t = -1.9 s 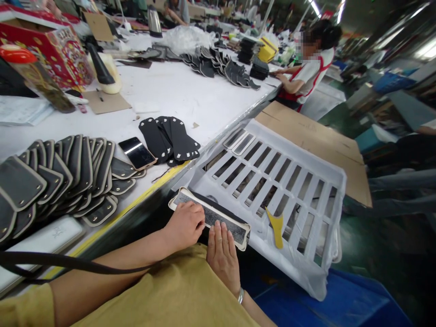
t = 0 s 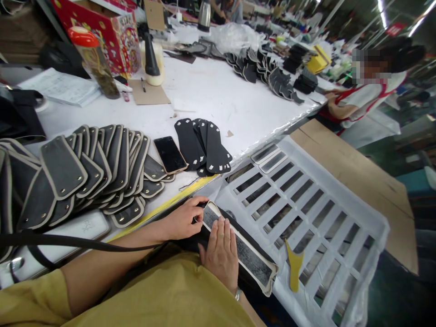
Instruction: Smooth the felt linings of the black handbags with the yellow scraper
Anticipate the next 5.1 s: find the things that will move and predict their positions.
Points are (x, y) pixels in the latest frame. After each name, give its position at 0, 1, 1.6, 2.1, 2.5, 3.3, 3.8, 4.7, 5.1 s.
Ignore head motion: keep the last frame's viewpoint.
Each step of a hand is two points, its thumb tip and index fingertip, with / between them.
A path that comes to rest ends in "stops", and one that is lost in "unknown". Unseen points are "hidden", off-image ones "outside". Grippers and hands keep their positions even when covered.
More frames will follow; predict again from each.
black handbag with grey felt lining: (237, 245) (232, 249) (234, 252) (229, 246) (234, 249) (241, 254) (236, 247) (234, 251) (241, 253)
yellow scraper: (294, 263) (294, 263) (294, 263) (296, 265) (302, 263) (282, 300) (276, 294) (275, 292) (274, 288)
left hand: (198, 223)/(199, 225) (202, 230)/(209, 205) (234, 267)/(247, 242) (241, 273)/(264, 258) (247, 283)/(263, 257) (273, 287)/(285, 275) (297, 274)/(277, 280) (294, 260)/(273, 284) (290, 247)/(286, 295)
right hand: (202, 242)/(214, 223) (237, 288)/(258, 263) (297, 288)/(292, 279) (301, 270)/(306, 272) (296, 265)/(300, 267) (306, 298)/(298, 316) (297, 286)/(289, 295) (288, 275)/(285, 284) (288, 273)/(286, 281)

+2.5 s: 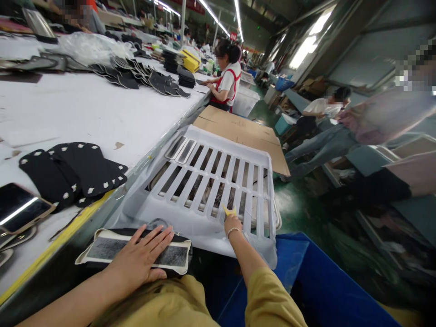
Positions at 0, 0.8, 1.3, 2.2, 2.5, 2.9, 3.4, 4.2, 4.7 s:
black handbag with grey felt lining: (138, 253) (131, 255) (132, 251) (131, 256) (133, 253) (135, 256) (132, 260) (136, 259) (140, 257)
yellow scraper: (231, 214) (201, 258) (194, 257) (193, 257) (192, 254) (194, 253) (192, 257) (200, 210) (200, 222)
left hand: (164, 272)/(173, 238) (168, 259)/(188, 239) (187, 232)/(190, 247) (190, 222)/(185, 253) (187, 214)/(189, 254) (189, 225)/(180, 248) (187, 237)/(179, 249) (167, 255)/(184, 240) (173, 246)/(180, 250)
right hand: (225, 220)/(229, 218) (207, 243)/(210, 260) (199, 240)/(200, 251) (192, 237)/(197, 245) (192, 235)/(197, 242) (189, 234)/(195, 239) (187, 238)/(193, 243) (213, 193)/(183, 205) (202, 204)/(183, 222)

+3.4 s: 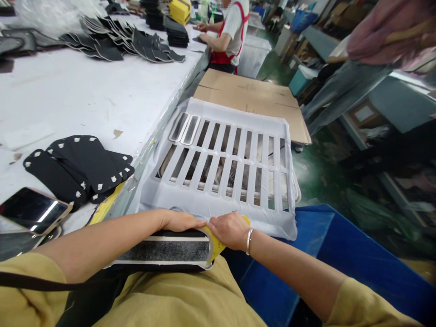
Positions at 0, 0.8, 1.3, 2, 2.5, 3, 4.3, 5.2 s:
black handbag with grey felt lining: (158, 251) (161, 251) (165, 249) (168, 250) (166, 251) hidden (165, 251) (159, 250)
yellow scraper: (216, 241) (219, 199) (220, 211) (248, 217) (229, 223) (198, 240) hidden (220, 211)
left hand: (208, 224)/(201, 235) (191, 246)/(205, 228) (196, 236)/(203, 237) (195, 234)/(207, 231) (199, 232)/(201, 237) unknown
right hand: (208, 225)/(215, 228) (234, 178)/(200, 195) (221, 191)/(202, 213) (251, 207)/(232, 210) (232, 206)/(214, 215) (204, 219)/(196, 232) unknown

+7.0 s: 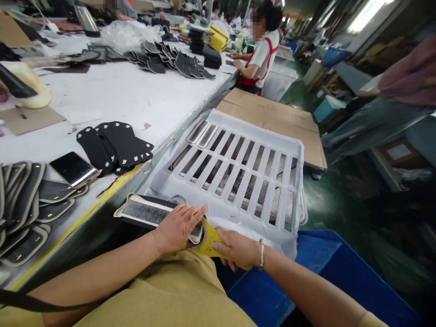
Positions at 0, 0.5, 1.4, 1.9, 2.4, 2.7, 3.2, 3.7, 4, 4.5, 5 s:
yellow scraper: (211, 243) (207, 243) (202, 237) (205, 245) (203, 242) (197, 238) (190, 239) (182, 245) (228, 216) (232, 214) (221, 219)
left hand: (191, 236)/(208, 207) (189, 233)/(207, 206) (184, 248)/(205, 213) (188, 255)/(202, 209) (185, 254)/(201, 208) (176, 246)/(193, 203) (167, 229)/(184, 196) (158, 240)/(180, 202) (180, 248)/(194, 210) (187, 248)/(200, 212) (188, 245)/(200, 211)
right hand: (213, 247)/(217, 247) (208, 246)/(214, 245) (202, 238)/(205, 241) (206, 248)/(210, 251) (203, 245)/(207, 247) (197, 243)/(199, 244) (186, 237)/(193, 243) (180, 245)/(182, 265) (216, 225)/(215, 223) (225, 205)/(218, 212) (212, 208)/(205, 215)

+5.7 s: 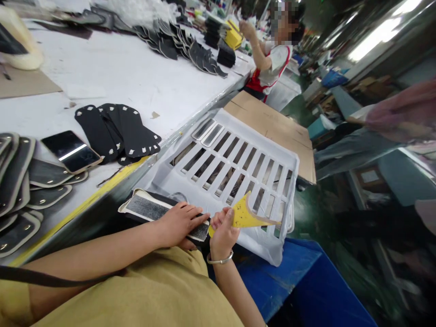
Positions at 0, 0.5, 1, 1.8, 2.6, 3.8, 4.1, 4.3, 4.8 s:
black handbag with grey felt lining: (166, 215) (165, 215) (163, 216) (156, 222) (161, 216) (156, 211) (156, 210) (156, 207) (159, 206)
yellow scraper: (241, 216) (241, 235) (228, 224) (205, 223) (159, 196) (147, 188) (150, 190) (154, 192) (159, 195)
left hand: (195, 250)/(209, 217) (194, 250)/(207, 215) (195, 251)/(206, 216) (123, 185)/(137, 171) (113, 182)/(140, 179) (124, 184)/(133, 189) (125, 187)/(138, 188) (129, 187)/(140, 183) (129, 181)/(144, 182)
right hand: (233, 208)/(224, 211) (232, 224)/(222, 226) (220, 218)/(212, 221) (202, 226)/(204, 219) (150, 181)/(163, 189) (131, 178)/(145, 183) (133, 180)/(146, 185) (134, 183)/(146, 187) (145, 182)/(161, 191)

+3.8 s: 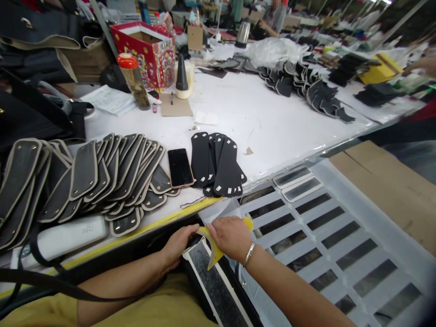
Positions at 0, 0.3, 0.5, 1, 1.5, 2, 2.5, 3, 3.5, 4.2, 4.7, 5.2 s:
black handbag with grey felt lining: (215, 286) (217, 285) (219, 284) (223, 289) (215, 291) (209, 285) (211, 307) (215, 309) (213, 307) (215, 301) (217, 302) (223, 303)
yellow scraper: (217, 244) (218, 247) (221, 253) (226, 264) (239, 240) (225, 254) (211, 268) (179, 319) (162, 295) (163, 265) (166, 267) (168, 270)
left hand: (199, 225)/(203, 233) (199, 229)/(208, 234) (203, 234)/(212, 229) (207, 230)/(216, 232) (201, 236)/(212, 237) (202, 239)/(206, 244) (180, 227)/(198, 233) (181, 224)/(201, 231) (172, 220)/(194, 224) (193, 217)/(208, 229) (201, 225)/(212, 235) (205, 228)/(214, 237)
right hand: (208, 225)/(215, 231) (209, 228)/(215, 233) (209, 231)/(213, 235) (220, 239)/(227, 254) (246, 216)/(231, 231) unknown

